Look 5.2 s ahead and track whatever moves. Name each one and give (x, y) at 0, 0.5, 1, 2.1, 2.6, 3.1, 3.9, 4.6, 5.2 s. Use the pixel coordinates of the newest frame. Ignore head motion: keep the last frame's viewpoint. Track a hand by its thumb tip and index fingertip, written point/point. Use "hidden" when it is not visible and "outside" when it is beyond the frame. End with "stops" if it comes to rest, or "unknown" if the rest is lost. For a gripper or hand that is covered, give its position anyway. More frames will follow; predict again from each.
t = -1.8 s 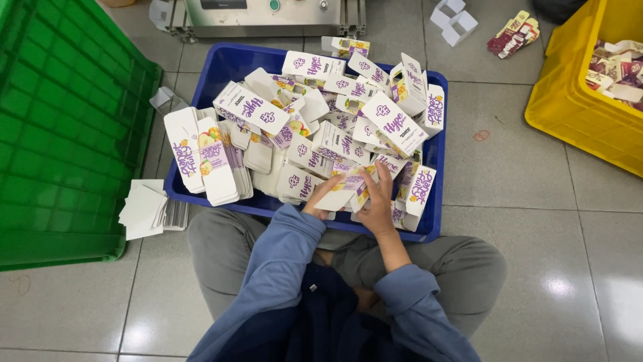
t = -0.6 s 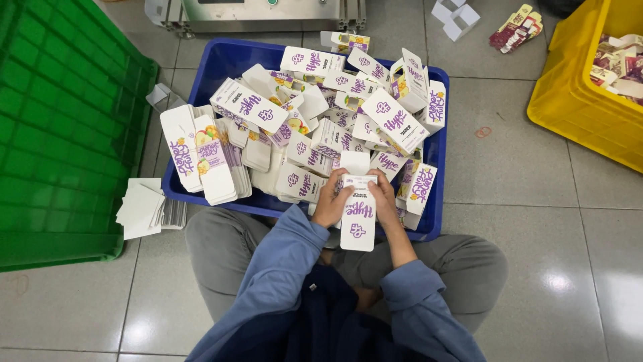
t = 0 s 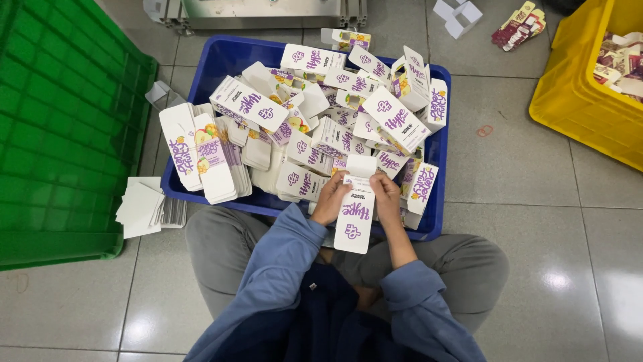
left hand: (350, 184)/(354, 179) (353, 187)/(355, 181) (358, 191)/(352, 177) (360, 191)/(357, 177) (357, 188)/(358, 170) (354, 185)/(354, 172) (351, 180)/(349, 169) (348, 182)/(355, 191) (348, 188)/(355, 195)
right hand: (373, 178)/(371, 185) (372, 180)/(383, 162) (382, 176)/(373, 177) (377, 187)/(375, 177) (375, 186)/(369, 177) (367, 188)/(369, 174) (364, 186)/(371, 172) (360, 183)/(371, 173) (366, 180)/(372, 171)

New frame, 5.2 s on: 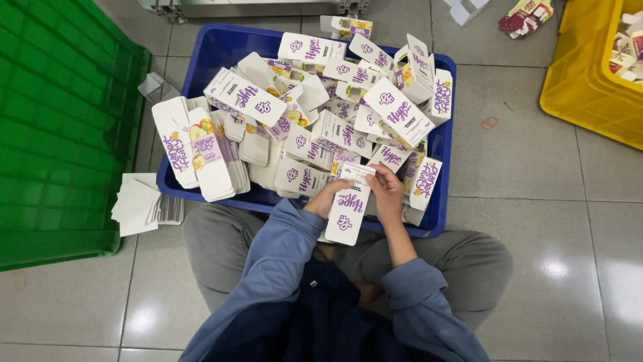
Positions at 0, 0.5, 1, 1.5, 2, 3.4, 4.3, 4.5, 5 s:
white and purple Hype carton: (350, 203) (352, 200) (321, 156) (323, 147) stops
white and purple Hype carton: (245, 97) (245, 97) (245, 97) (242, 95) (208, 85) (245, 102) stops
white and purple fruit-print carton: hidden hidden hidden hidden hidden (356, 181) (313, 87) (282, 79) (282, 79)
white and purple fruit-print carton: hidden hidden hidden hidden hidden hidden (337, 163) (347, 136) (322, 89)
white and purple Hype carton: (308, 147) (308, 147) (308, 147) (308, 147) (308, 147) hidden hidden (304, 145) (292, 132)
left hand: (347, 183)/(354, 190) (350, 177)/(357, 185) (330, 169)/(338, 168) (246, 115)/(261, 79) (249, 109)/(224, 87) (306, 115)/(285, 77) (320, 73)/(291, 52) (298, 133)/(276, 123) (282, 132)/(273, 125)
right hand: (365, 176)/(371, 166) (367, 176)/(370, 167) (405, 171)/(404, 166) (395, 173)/(399, 165) (380, 175)/(383, 166) (367, 213)/(389, 171) (342, 173)/(365, 153) (361, 144)/(372, 125) (346, 114)/(340, 108)

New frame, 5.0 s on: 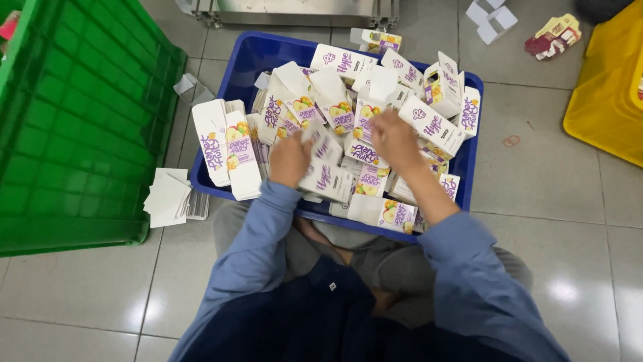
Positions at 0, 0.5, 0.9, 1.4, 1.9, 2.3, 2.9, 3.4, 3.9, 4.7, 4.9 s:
white and purple Hype carton: (366, 155) (366, 155) (366, 155) (374, 139) hidden hidden hidden hidden hidden hidden hidden
white and purple fruit-print carton: (372, 111) (392, 109) stops
stack of flat Hype cartons: hidden hidden hidden hidden hidden (334, 201) (347, 179) (344, 188) stops
white and purple Hype carton: (321, 144) (293, 116) (290, 129) (297, 132) (334, 123) (275, 168) hidden hidden hidden hidden hidden
left hand: (310, 142)/(301, 135) (280, 119)/(275, 119) (279, 134)/(273, 132) (291, 142)/(286, 138) (332, 137)/(335, 129) (296, 163)/(277, 141) (364, 175)/(360, 173) (360, 189)/(348, 181) (341, 174)/(348, 175) (348, 182)/(349, 177) (348, 182)/(350, 178)
right hand: (375, 129)/(370, 123) (345, 203)/(345, 166) (350, 196)/(365, 166) (349, 183)/(355, 151) (366, 203)/(362, 182) (388, 190)/(402, 173) (391, 164)/(393, 160) (364, 184)/(379, 163) (338, 191)/(366, 170) (345, 192)/(360, 177) (346, 193)/(358, 177)

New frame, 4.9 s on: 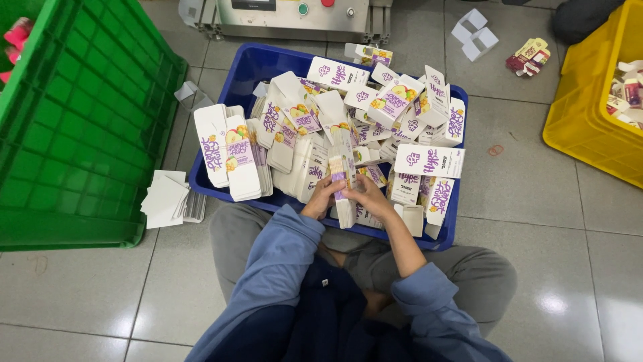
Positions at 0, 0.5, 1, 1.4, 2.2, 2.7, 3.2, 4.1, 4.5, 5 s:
white and purple Hype carton: hidden (384, 167) (371, 174) (361, 179) (356, 182) (376, 198) (374, 206) (375, 204) (377, 214) (382, 196)
stack of flat Hype cartons: (343, 176) (331, 176) (361, 173) stops
left hand: (344, 181)/(346, 178) (317, 171)/(327, 168) (369, 205)/(346, 160) (372, 192)/(357, 184) (374, 200)/(352, 177) (356, 217)/(363, 165) (382, 227)/(364, 193) (372, 209)/(364, 169) (375, 212)/(374, 190) (396, 229)/(368, 167)
right hand: (342, 191)/(354, 178) (398, 166)/(374, 167) (366, 199)/(375, 179) (363, 201)/(371, 198) (373, 202)/(381, 173) (381, 210)/(382, 174) (377, 227)/(406, 198) (391, 199)/(398, 173) (395, 205)/(387, 200) (374, 197)/(399, 180)

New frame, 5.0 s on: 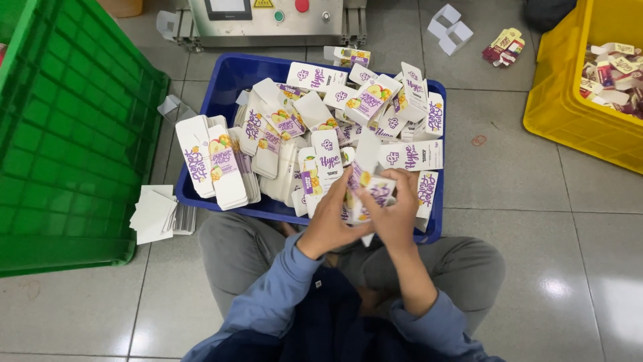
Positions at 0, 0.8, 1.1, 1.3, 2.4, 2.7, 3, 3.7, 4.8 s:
white and purple Hype carton: (366, 191) (357, 204) (356, 211) (357, 210) (355, 211) (355, 214) (355, 213) (351, 214) (336, 162)
left hand: (380, 222)/(350, 163) (351, 209)/(342, 162) (351, 207)/(347, 172) (353, 204)/(349, 177) (373, 227)/(342, 172) (369, 230)/(345, 174) (368, 230)/(345, 173) (367, 224)/(342, 168) (346, 146)/(312, 121)
right hand: (358, 192)/(382, 174) (375, 196)/(385, 161) (373, 199)/(372, 180) (373, 198)/(374, 186) (370, 190)/(369, 180) (369, 190)/(367, 181) (368, 190)/(366, 180) (362, 198)/(360, 183) (383, 195)/(387, 180)

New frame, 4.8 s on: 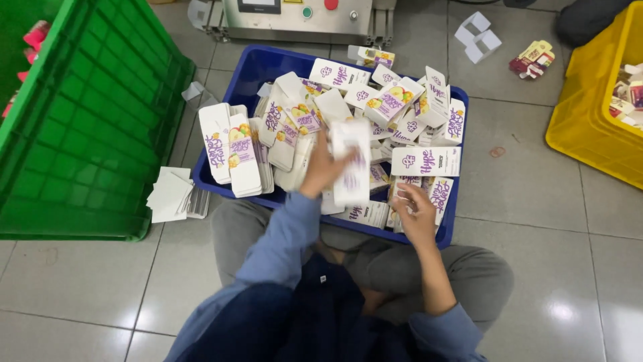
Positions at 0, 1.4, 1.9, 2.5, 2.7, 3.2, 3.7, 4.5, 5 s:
white and purple Hype carton: (351, 163) (314, 140) stops
white and purple fruit-print carton: hidden hidden hidden hidden (355, 179) (359, 200) (353, 185) (371, 215) (369, 224)
left hand: (361, 148)/(328, 121) (341, 191)/(324, 188) (347, 198)/(310, 181) (342, 198)/(321, 175) (343, 197)/(319, 173) (362, 221)/(378, 181) (364, 190)/(352, 186) (372, 218)/(363, 182) (370, 222)/(362, 196)
right hand: (394, 199)/(400, 185) (339, 215)/(363, 167) (343, 213)/(365, 172) (340, 214)/(366, 172) (372, 191)/(374, 182) (368, 202)/(361, 198) (364, 214)/(388, 180) (388, 207)/(383, 188) (385, 204)/(382, 196)

